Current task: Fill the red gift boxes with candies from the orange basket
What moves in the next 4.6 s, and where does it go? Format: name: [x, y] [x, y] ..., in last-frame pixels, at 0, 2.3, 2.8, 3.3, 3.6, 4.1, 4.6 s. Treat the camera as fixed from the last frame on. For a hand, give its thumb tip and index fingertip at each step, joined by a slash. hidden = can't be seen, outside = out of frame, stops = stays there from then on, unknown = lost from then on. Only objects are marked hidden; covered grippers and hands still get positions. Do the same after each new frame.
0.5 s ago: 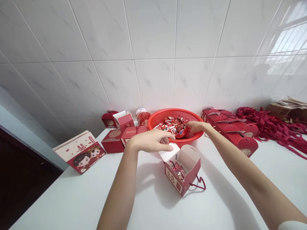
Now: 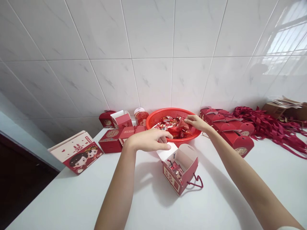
red gift box with cord handles: [180, 170] [183, 178] [182, 177] [175, 170] [176, 171] [182, 165] [189, 169]
right hand: [181, 120]/[188, 123] [196, 175]/[191, 161] [198, 170]/[192, 162] [193, 176]/[190, 172] [194, 158]/[188, 153] [185, 149]/[185, 150] [185, 143]/[185, 148]

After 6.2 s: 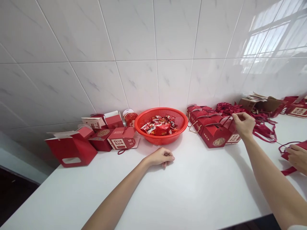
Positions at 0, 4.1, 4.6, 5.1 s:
red gift box with cord handles: [122, 139] [166, 161] [168, 163] [168, 168]
left hand: [177, 160]/[171, 161] [163, 144]/[159, 148] unknown
right hand: [232, 115]/[235, 116] [171, 148]/[167, 150] [182, 161]/[174, 149] [183, 165]/[170, 145]

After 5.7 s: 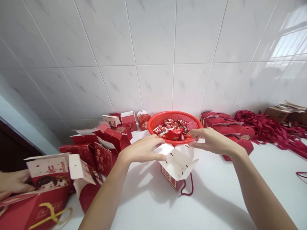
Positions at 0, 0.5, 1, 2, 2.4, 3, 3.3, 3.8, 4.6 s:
handful of wrapped candies: hidden hidden [181, 128] [180, 129] [178, 127] [179, 126] [183, 122] [184, 122] [187, 119]
right hand: [190, 143]/[187, 139] [180, 139]/[178, 131] [179, 130]/[181, 128] [179, 129]/[179, 129] [177, 127]/[179, 129] [177, 130]/[178, 128] [180, 124]/[182, 125] [180, 123]/[183, 126] [187, 118]/[185, 117]

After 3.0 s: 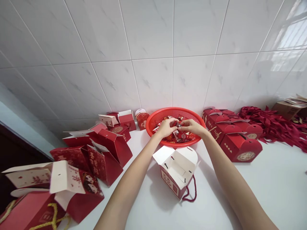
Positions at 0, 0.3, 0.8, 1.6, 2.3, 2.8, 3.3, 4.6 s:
handful of wrapped candies: [179, 125] [183, 121] [184, 121] [188, 118] [185, 120] [186, 121] [187, 121] [189, 120]
left hand: [176, 128]/[180, 122] [175, 135]/[177, 132] unknown
right hand: [177, 130]/[178, 128] [180, 124]/[182, 125] [180, 123]/[183, 125] [187, 116]/[185, 115] [181, 120]/[180, 120] [181, 119]/[180, 118] [182, 119]/[181, 119] [184, 118]/[184, 118]

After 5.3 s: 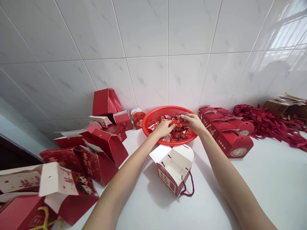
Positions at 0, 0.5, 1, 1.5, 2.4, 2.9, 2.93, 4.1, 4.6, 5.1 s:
left hand: [174, 124]/[173, 128] [173, 122]/[171, 126] [175, 137]/[178, 134] [174, 134]/[176, 134] [171, 124]/[175, 120] [167, 132]/[171, 129] [166, 132]/[170, 130] [163, 134]/[166, 133] [165, 120]/[168, 117] [167, 126]/[171, 125]
right hand: [180, 116]/[179, 116] [178, 119]/[177, 116] [179, 117]/[180, 116] [179, 118]/[180, 116] [177, 123]/[174, 117] [179, 119]/[179, 115] stops

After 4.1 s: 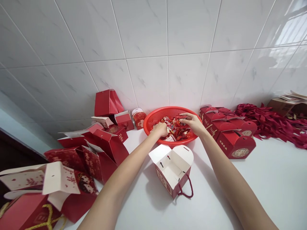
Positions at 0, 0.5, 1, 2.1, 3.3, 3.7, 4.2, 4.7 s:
handful of wrapped candies: [183, 119] [184, 120] [184, 120] [184, 120] [177, 139] [173, 172] stops
left hand: [164, 135]/[166, 134] [166, 121]/[169, 117] [167, 126]/[172, 125] [170, 138]/[175, 130] [172, 127]/[174, 128] [171, 132]/[176, 130] [173, 140]/[174, 140] [173, 136]/[174, 134]
right hand: [178, 121]/[179, 116] [179, 120]/[179, 115] [179, 119]/[180, 115] [179, 120]/[180, 116] [170, 143]/[163, 137] [173, 156]/[165, 154] [179, 132]/[176, 131] [178, 131]/[176, 128]

